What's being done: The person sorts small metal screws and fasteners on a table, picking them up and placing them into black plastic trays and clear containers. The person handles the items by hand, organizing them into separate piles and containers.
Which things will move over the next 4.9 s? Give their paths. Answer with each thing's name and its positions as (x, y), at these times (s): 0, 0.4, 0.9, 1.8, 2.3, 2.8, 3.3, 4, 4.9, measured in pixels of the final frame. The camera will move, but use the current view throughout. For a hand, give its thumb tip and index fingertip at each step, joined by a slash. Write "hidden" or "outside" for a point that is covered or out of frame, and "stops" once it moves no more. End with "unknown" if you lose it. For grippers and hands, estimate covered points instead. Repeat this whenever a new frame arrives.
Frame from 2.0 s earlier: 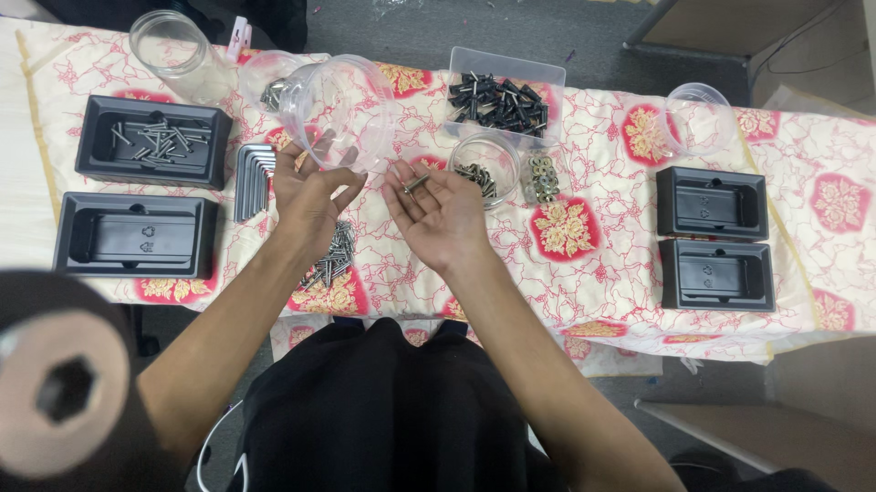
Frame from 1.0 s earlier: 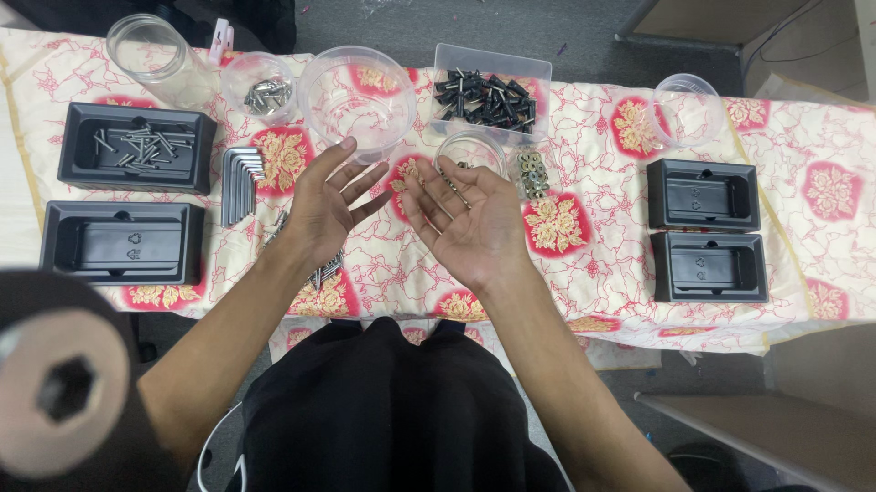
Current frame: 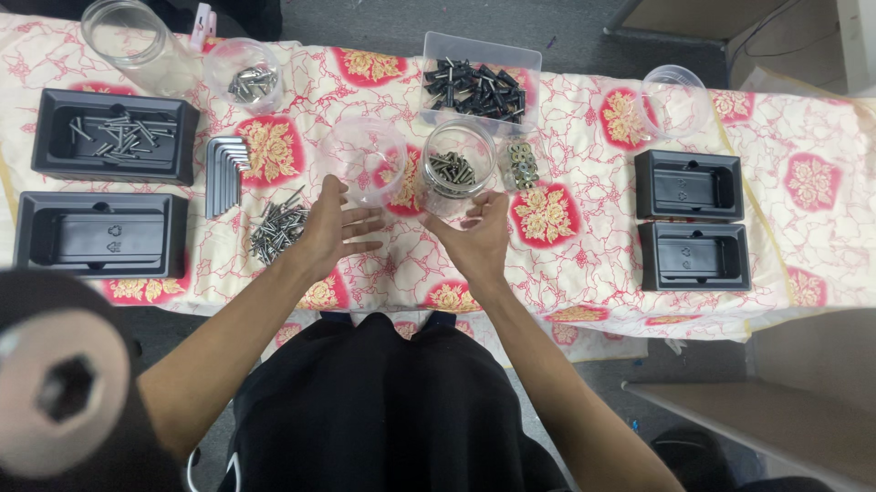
empty clear round plastic tub: (364, 161) (363, 184) (379, 210) (393, 197) (398, 200) (405, 196) (435, 175) (607, 119) (585, 103)
clear jar of screws: (456, 167) (458, 164) (425, 95) (353, 65) (357, 82) stops
left hand: (341, 185)/(350, 194) (336, 201)/(330, 200) (344, 209)/(352, 214) (359, 214)/(344, 203) (366, 214)/(368, 214) (374, 211)/(369, 207) (412, 186)/(397, 181) (588, 152)/(576, 122) (543, 199)/(541, 178)
right hand: (424, 217)/(471, 203) (424, 207)/(480, 147) (390, 148)/(437, 75) (331, 119)/(369, 42) (452, 130)/(454, 103) (464, 132)/(464, 121) (474, 176)/(484, 168) (644, 160)/(635, 159) (563, 174)/(567, 169)

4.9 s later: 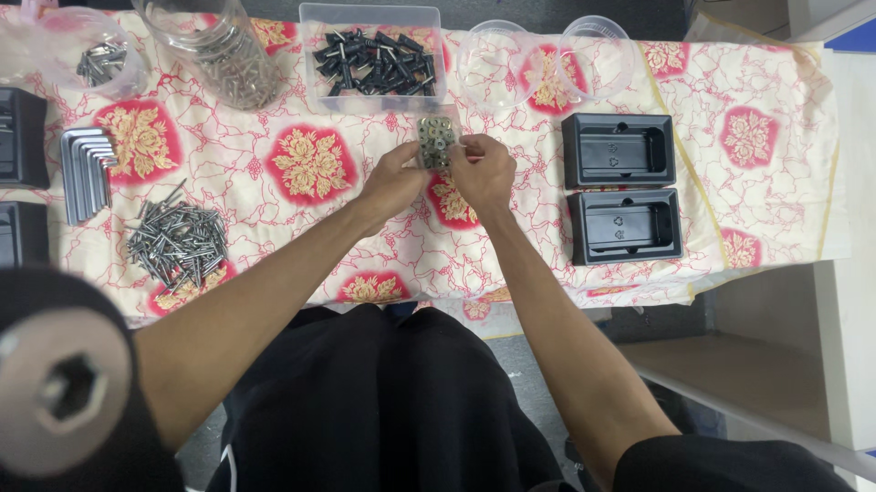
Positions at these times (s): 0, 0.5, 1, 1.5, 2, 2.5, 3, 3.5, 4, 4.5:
left hand: (429, 176)/(432, 152) (416, 187)/(416, 143) (384, 212)/(382, 183) (257, 216)/(253, 189) (160, 184)/(143, 154) (73, 80)/(100, 93) (76, 96)/(87, 105) (142, 222)/(136, 201) (137, 235)/(131, 197) (140, 232)/(142, 213)
right hand: (455, 146)/(462, 140) (481, 154)/(481, 154) (405, 200)/(403, 193) (278, 223)/(264, 202) (213, 221)/(228, 195) (183, 125)/(255, 79) (193, 136)/(227, 99) (187, 241)/(191, 204) (170, 265)/(169, 213) (173, 244)/(185, 238)

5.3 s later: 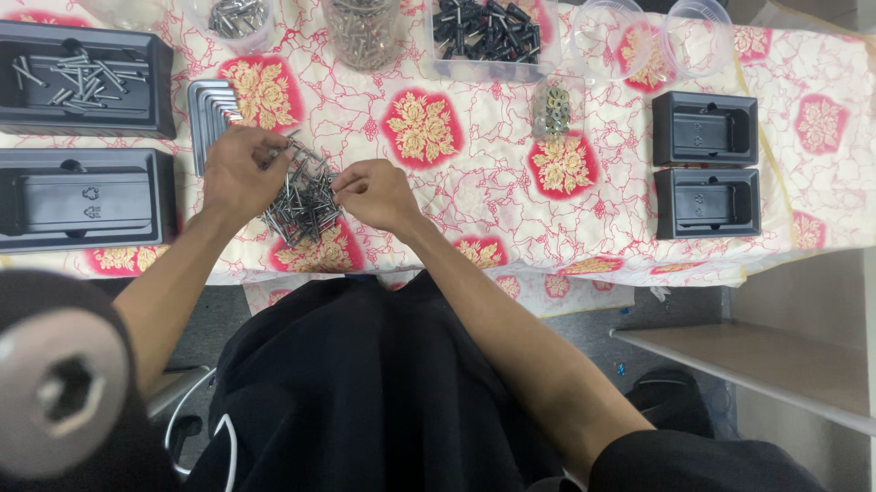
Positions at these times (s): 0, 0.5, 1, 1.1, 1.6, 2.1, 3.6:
thin silver screw: hidden (314, 157) (453, 154) (459, 158) (353, 188) (440, 146) hidden
left hand: (291, 153)/(283, 143) (304, 164)/(299, 153) (314, 170)/(319, 156) (330, 187)/(325, 170) (307, 179)/(314, 161) (324, 196)/(329, 185) (323, 202)/(315, 183)
right hand: (341, 196)/(339, 189) (331, 165)/(322, 155) (434, 147)/(438, 143) (442, 148)/(447, 142) (349, 194)/(348, 181) (429, 150)/(437, 138) (336, 193)/(341, 191)

